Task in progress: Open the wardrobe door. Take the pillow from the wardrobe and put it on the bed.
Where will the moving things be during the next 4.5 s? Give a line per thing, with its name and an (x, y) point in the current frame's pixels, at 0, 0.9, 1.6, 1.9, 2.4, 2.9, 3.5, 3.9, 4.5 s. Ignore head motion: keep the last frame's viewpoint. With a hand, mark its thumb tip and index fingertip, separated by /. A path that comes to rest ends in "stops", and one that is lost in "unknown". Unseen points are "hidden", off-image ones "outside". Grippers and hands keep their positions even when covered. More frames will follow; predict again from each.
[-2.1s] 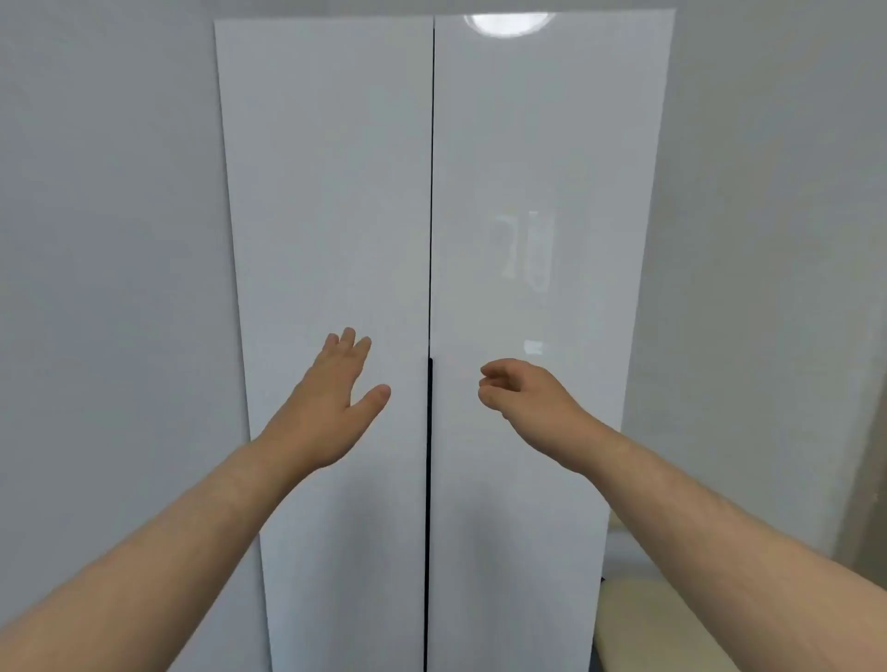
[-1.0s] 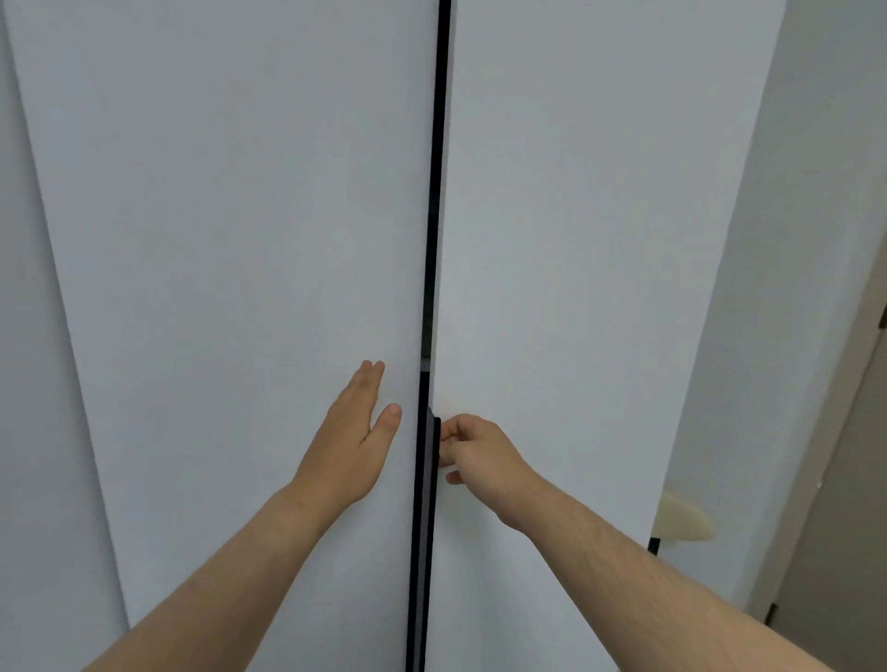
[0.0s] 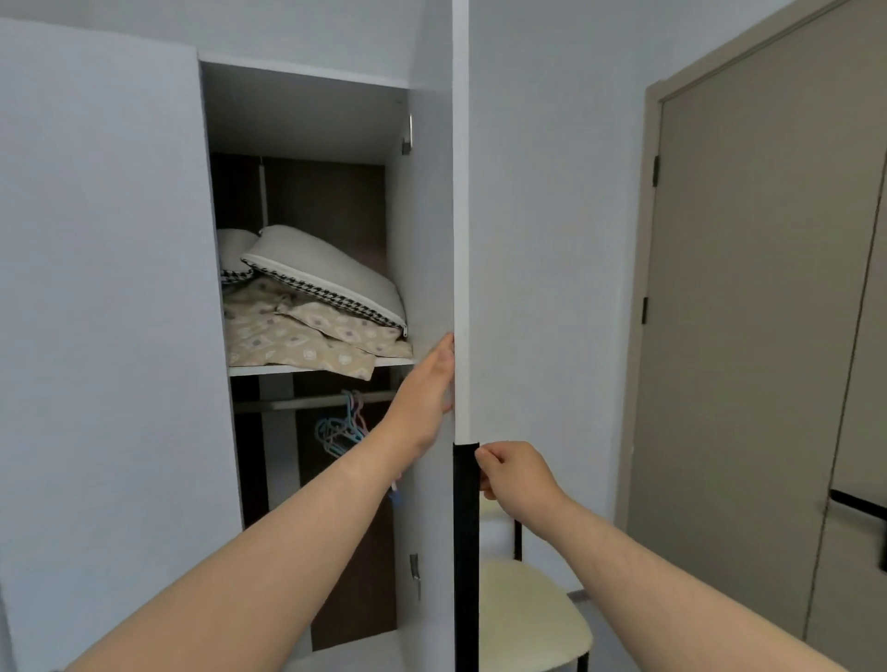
white wardrobe door with black handle: (443, 416) (524, 356) stops
plain white wardrobe door: (111, 388) (111, 388) (102, 361) (100, 351) (4, 374) outside outside outside outside
left hand: (459, 342)/(484, 330) (208, 347)/(176, 315) (226, 340)/(191, 291) (216, 342)/(172, 289) (64, 371)/(10, 305) outside outside (58, 303)/(87, 287) (260, 253)/(255, 242)
right hand: (483, 454)/(493, 478) (284, 375)/(280, 345) (257, 370)/(267, 369) (259, 367)/(265, 356) (95, 330)/(31, 358) outside outside (269, 318)/(268, 316) (338, 299)/(348, 299)

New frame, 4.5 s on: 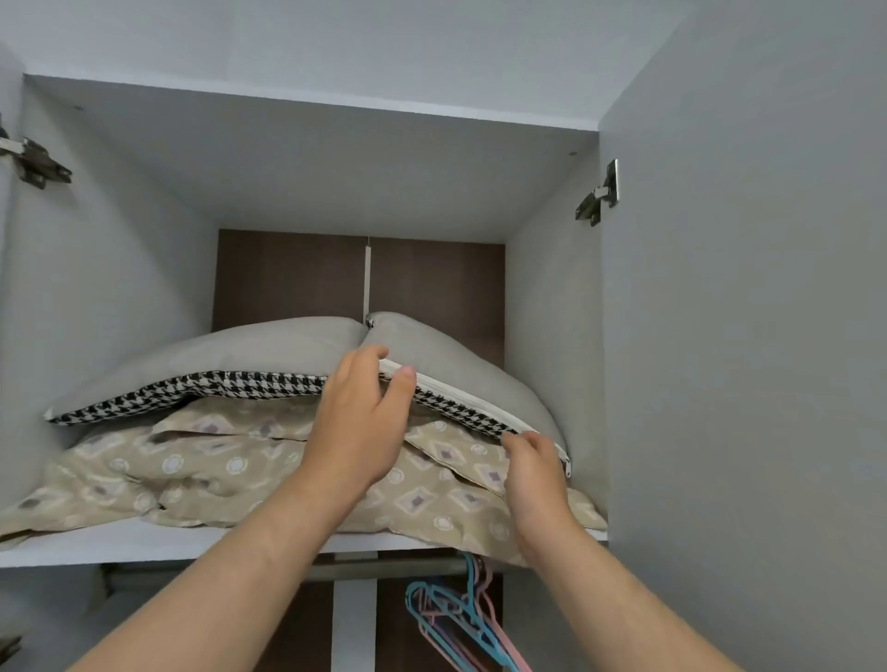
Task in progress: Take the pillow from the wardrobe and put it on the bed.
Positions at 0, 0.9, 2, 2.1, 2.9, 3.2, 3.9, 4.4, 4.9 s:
gray pillow with houndstooth trim: (464, 384) (448, 382) (414, 325) (409, 320) (365, 459) outside hidden hidden hidden
left hand: (405, 363)/(390, 343) (438, 334)/(391, 335) (371, 299)/(337, 306) (358, 296)/(318, 305) (24, 410)/outside unknown
right hand: (504, 435)/(511, 431) (488, 376)/(498, 389) (484, 330)/(504, 333) (481, 323)/(504, 331) (598, 474)/(686, 499) unknown

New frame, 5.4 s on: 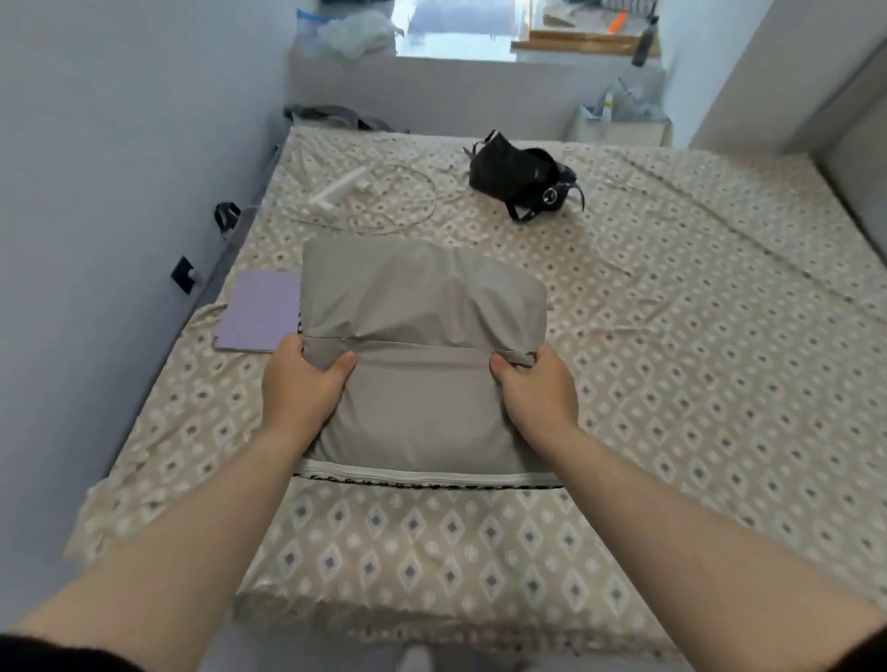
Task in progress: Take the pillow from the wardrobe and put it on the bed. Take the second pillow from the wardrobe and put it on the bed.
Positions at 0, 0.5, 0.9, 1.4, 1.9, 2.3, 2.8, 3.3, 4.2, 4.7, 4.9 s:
gray pillow with houndstooth trim: (423, 360) (423, 454) (425, 456) (426, 467) stops
left hand: (353, 350)/(325, 347) (376, 459)/(358, 455) (378, 458)/(345, 443) (485, 337)/(469, 296) unknown
right hand: (496, 350)/(512, 359) (464, 464)/(478, 474) (465, 466)/(502, 467) (615, 347)/(658, 315) unknown

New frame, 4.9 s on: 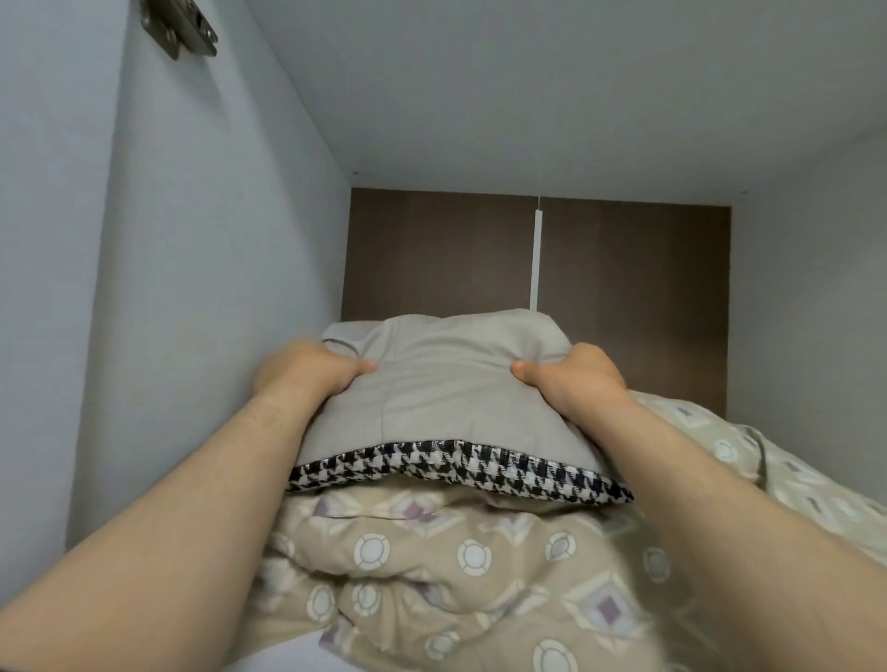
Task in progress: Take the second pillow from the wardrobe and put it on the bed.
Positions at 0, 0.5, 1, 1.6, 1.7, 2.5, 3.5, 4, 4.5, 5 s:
gray pillow with houndstooth trim: (446, 395) (682, 295) hidden hidden hidden hidden hidden hidden hidden hidden
left hand: (385, 362)/(330, 367) (433, 241)/(372, 262) unknown
right hand: (512, 361)/(551, 373) (719, 289)/(774, 279) unknown

